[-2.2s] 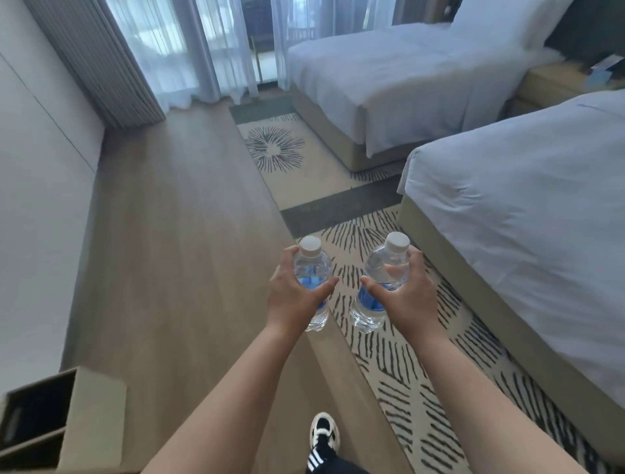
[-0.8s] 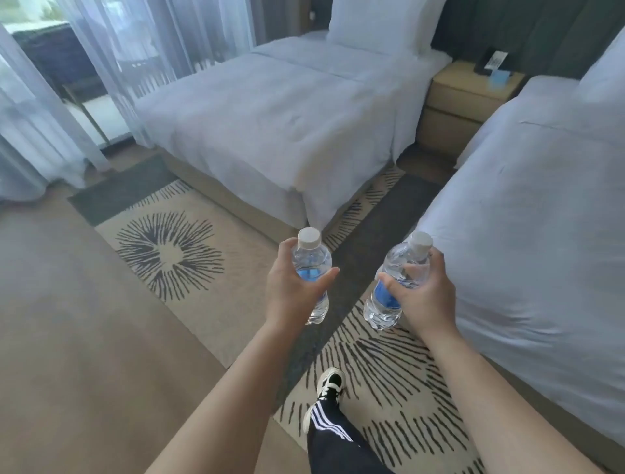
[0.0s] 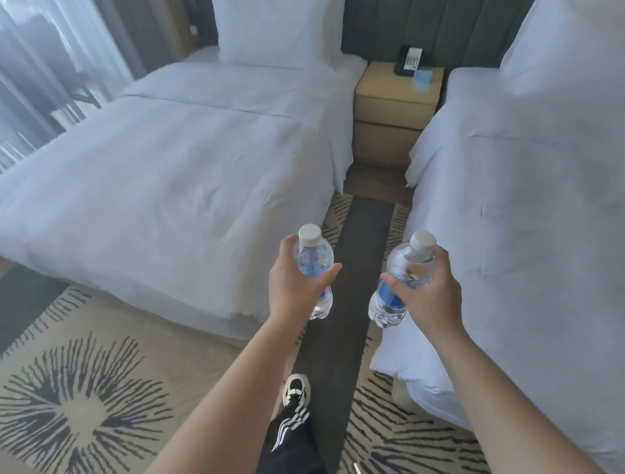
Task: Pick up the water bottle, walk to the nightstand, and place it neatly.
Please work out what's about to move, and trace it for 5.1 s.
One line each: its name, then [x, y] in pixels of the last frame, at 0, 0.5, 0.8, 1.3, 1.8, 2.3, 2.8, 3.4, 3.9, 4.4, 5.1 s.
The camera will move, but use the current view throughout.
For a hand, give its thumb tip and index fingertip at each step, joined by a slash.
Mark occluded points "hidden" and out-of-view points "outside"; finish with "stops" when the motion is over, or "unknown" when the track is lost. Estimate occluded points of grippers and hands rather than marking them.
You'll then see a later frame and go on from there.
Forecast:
clear water bottle with blue label: [314, 269] [320, 178] [343, 148] [368, 96] [369, 59] [373, 52] [376, 54] [371, 63] stops
clear water bottle with blue label: [401, 279] [386, 181] [400, 145] [416, 90] [407, 52] [406, 40] [400, 43] [388, 54] stops
left hand: [340, 265]/[307, 237] [335, 154]/[313, 129] [358, 123]/[342, 105] [385, 66]/[370, 54] [381, 31]/[369, 22] [385, 23]/[375, 18] [387, 29]/[380, 25] [379, 43]/[373, 38] [382, 43]/[373, 42] [381, 28]/[374, 29] [437, 31]/[437, 30]
right hand: [382, 277]/[418, 244] [367, 164]/[399, 146] [386, 128]/[412, 115] [406, 73]/[426, 62] [397, 37]/[413, 28] [398, 26]/[411, 19] [395, 31]/[403, 26] [383, 45]/[390, 40] [380, 46]/[388, 43] [399, 33]/[406, 30] [448, 32]/[458, 34]

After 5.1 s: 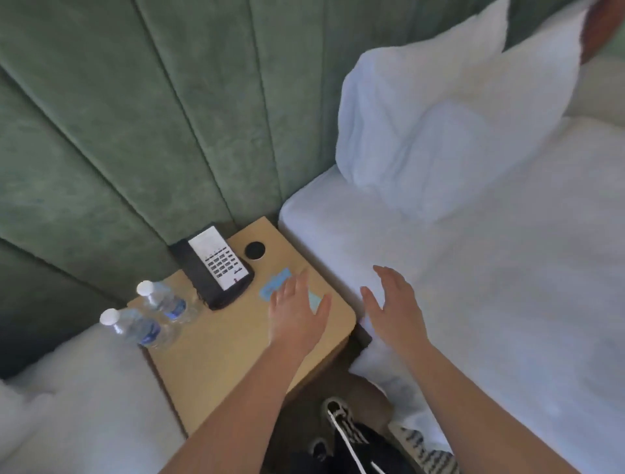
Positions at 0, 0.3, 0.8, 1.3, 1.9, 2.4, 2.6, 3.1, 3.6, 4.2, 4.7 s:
left hand: [326, 290]/[303, 267] [470, 337]/[453, 296] outside unknown
right hand: [364, 287]/[374, 265] [512, 366]/[531, 349] outside unknown

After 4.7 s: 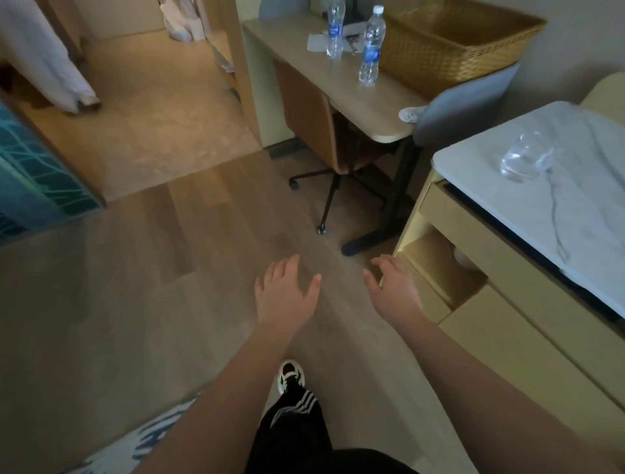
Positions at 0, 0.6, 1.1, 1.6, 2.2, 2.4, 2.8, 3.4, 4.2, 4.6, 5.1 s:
clear water bottle with blue label: [335, 28] [335, 28] [335, 28] [335, 28] [338, 26] [340, 28] [344, 39] [358, 61] [347, 189] [392, 320] outside
clear water bottle with blue label: [372, 48] [372, 48] [372, 48] [372, 48] [372, 48] [371, 49] [362, 53] [354, 70] [300, 220] [329, 362] outside
left hand: [316, 275]/[296, 256] [297, 128]/[289, 119] [321, 68]/[319, 64] [325, 44]/[327, 42] [337, 14]/outside [341, 13]/outside [341, 21]/[345, 12] [348, 42]/[363, 31] [322, 166]/[360, 160] [366, 305]/[424, 316] outside
right hand: [363, 269]/[371, 257] [327, 132]/[338, 130] [347, 76]/[355, 78] [353, 57]/[363, 60] [363, 31]/[389, 28] [365, 32]/[384, 31] [354, 37]/[373, 34] [351, 47]/[367, 48] [312, 182]/[303, 205] [354, 321]/[332, 378] outside

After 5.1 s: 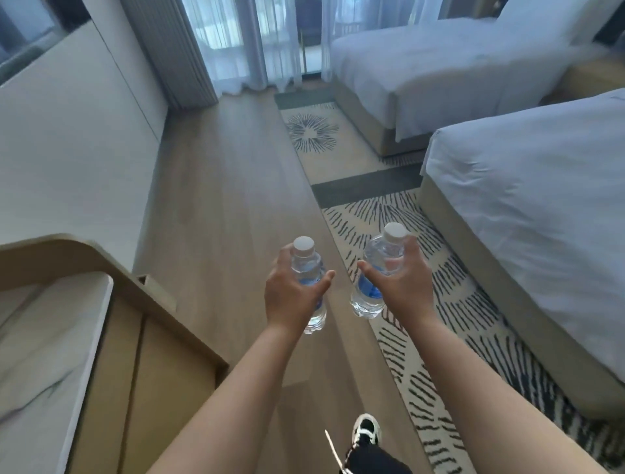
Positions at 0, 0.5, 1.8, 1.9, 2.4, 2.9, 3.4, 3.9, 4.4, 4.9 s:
clear water bottle with blue label: [309, 282] [342, 164] [384, 68] [394, 63] [437, 44] [480, 28] [519, 29] [572, 21] [597, 23] [612, 33]
clear water bottle with blue label: [378, 271] [382, 158] [410, 71] [418, 65] [456, 49] [499, 34] [538, 35] [592, 27] [616, 28] outside
left hand: [333, 272]/[303, 248] [360, 152]/[341, 138] [393, 58]/[388, 51] [403, 52]/[398, 46] [446, 33]/[443, 28] [489, 19]/[488, 12] [529, 20]/[529, 16] [584, 11]/[581, 8] [608, 14]/[605, 12] [621, 28]/[620, 22]
right hand: [357, 264]/[388, 241] [368, 146]/[388, 136] [403, 60]/[417, 55] [412, 54]/[426, 49] [452, 38]/[467, 34] [497, 22]/[513, 19] [537, 23]/[553, 21] [590, 16]/[607, 14] [615, 18]/outside outside

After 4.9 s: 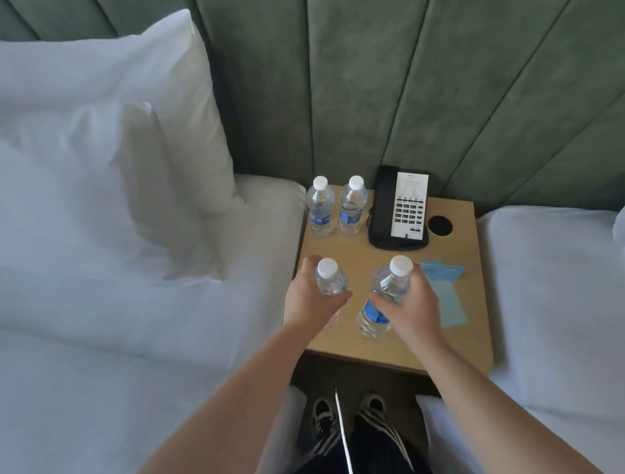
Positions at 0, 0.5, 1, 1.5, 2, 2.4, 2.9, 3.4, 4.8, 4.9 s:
clear water bottle with blue label: [321, 207] [321, 207] [321, 207] [322, 206] [325, 192] [336, 172] [334, 166] [336, 164] [338, 158] [338, 158]
clear water bottle with blue label: [353, 206] [353, 206] [353, 206] [353, 206] [358, 195] [361, 175] [358, 167] [358, 168] [359, 161] [359, 161]
clear water bottle with blue label: [330, 287] [332, 247] stops
clear water bottle with blue label: [386, 296] [370, 242] [368, 247] stops
left hand: [352, 293]/[326, 262] [347, 256]/[331, 232] [351, 254]/[325, 231] [336, 190]/[313, 185] [333, 183]/[324, 171] [344, 166]/[331, 157] [338, 163]/[332, 151] [342, 159]/[335, 149] [340, 157]/[325, 160] [335, 166]/[334, 177]
right hand: [367, 294]/[390, 270] [353, 245]/[373, 221] [353, 254]/[369, 221] [352, 204]/[357, 169] [354, 192]/[356, 172] [355, 168]/[367, 161] [349, 158]/[371, 150] [359, 169]/[366, 152] [367, 165]/[383, 156] [374, 175]/[373, 176]

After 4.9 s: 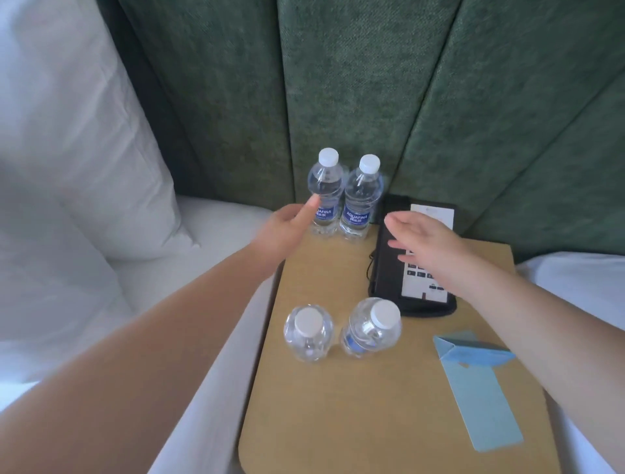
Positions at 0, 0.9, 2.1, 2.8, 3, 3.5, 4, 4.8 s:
clear water bottle with blue label: [309, 332] [311, 284] [323, 222] [322, 222] [322, 222] [322, 218] [323, 219] [323, 235]
clear water bottle with blue label: [371, 327] [363, 288] [363, 228] [361, 231] [360, 233] [361, 222] [362, 223] [364, 236]
left hand: [320, 196]/[319, 212] [332, 277]/[305, 252] [340, 213]/[314, 199] [339, 214]/[315, 196] [338, 215]/[315, 195] [338, 210]/[315, 192] [338, 212]/[301, 195] [349, 468]/[287, 359]
right hand: [384, 216]/[380, 213] [353, 289]/[362, 254] [352, 220]/[378, 204] [352, 224]/[379, 216] [352, 225]/[367, 201] [348, 211]/[374, 197] [362, 214]/[385, 196] [481, 466]/[493, 398]

